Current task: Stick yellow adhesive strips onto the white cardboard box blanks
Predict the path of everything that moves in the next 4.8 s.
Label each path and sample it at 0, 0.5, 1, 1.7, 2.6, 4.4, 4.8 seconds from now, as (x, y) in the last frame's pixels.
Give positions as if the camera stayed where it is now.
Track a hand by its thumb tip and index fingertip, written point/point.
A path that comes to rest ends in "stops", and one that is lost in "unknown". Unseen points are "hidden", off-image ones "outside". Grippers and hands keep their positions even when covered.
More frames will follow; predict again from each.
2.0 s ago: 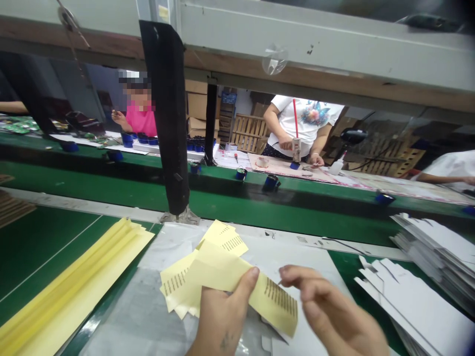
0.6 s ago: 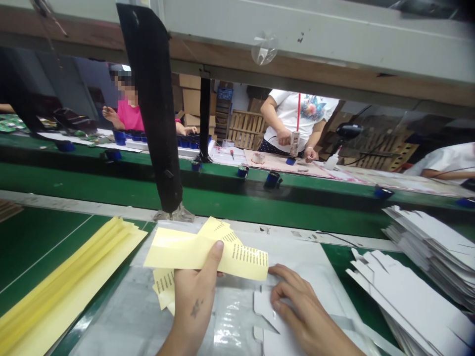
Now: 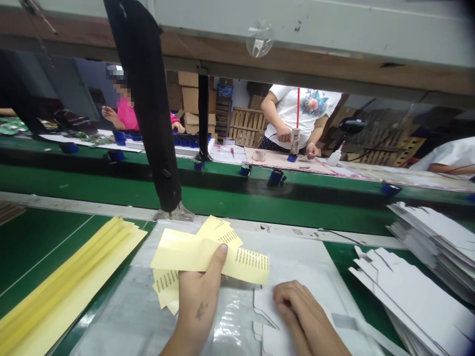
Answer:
yellow sticker backing sheet: (211, 256) (213, 256) (213, 258) (214, 257) (215, 257) hidden (237, 271)
white cardboard box blank: (282, 326) (282, 326) (282, 326) (282, 326) (282, 326) (438, 314) (413, 293)
right hand: (284, 299)/(279, 310) (279, 292)/(278, 309) (274, 292)/(277, 308) (273, 291)/(276, 307) (273, 293)/(266, 279) (443, 268)/(435, 268) (308, 281)/(307, 266)

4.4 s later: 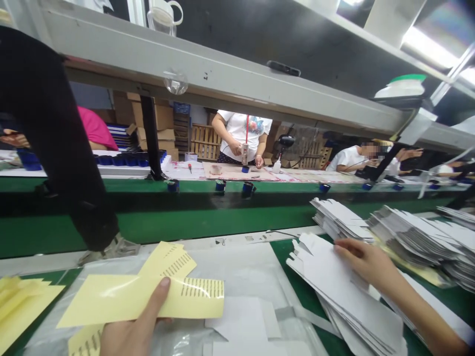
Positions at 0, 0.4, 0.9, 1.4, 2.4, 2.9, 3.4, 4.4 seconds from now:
yellow sticker backing sheet: hidden (179, 307) (172, 314) (137, 291) (147, 293) (147, 294) (148, 293) (146, 298)
white cardboard box blank: (341, 285) (328, 274) stops
right hand: (335, 248)/(334, 249) (246, 293)/(245, 278) (214, 303)/(204, 306) (231, 295)/(233, 307) (224, 305)/(224, 320) (225, 311)/(224, 321) (230, 310)/(215, 286) (256, 348)/(245, 305)

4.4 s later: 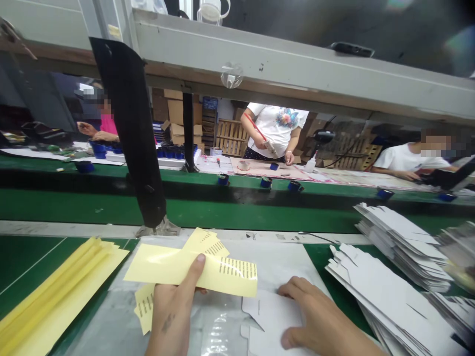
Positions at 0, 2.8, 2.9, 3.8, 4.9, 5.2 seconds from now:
yellow sticker backing sheet: (193, 270) (347, 293) stops
stack of white cardboard box blanks: (381, 304) (393, 306) (394, 309) (383, 307) (470, 307) (462, 297)
right hand: (293, 339)/(279, 297) (405, 286)/(406, 275) (403, 291)/(404, 279) (400, 283)/(399, 284) outside outside

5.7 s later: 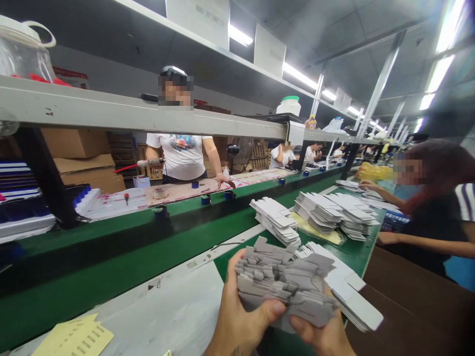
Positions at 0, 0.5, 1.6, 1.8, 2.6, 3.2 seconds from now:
stack of white cardboard box blanks: (284, 285) (274, 294) (270, 285) (276, 290) (271, 290) (275, 297)
left hand: (277, 295)/(248, 250) (273, 309)/(251, 257) (263, 301)/(239, 248) (269, 297)/(244, 249) (265, 295)/(255, 272) (265, 312)/(257, 274)
right hand: (287, 306)/(289, 265) (272, 307)/(284, 260) (274, 290)/(293, 246) (277, 299)/(305, 250) (273, 298)/(292, 257) (277, 295)/(302, 255)

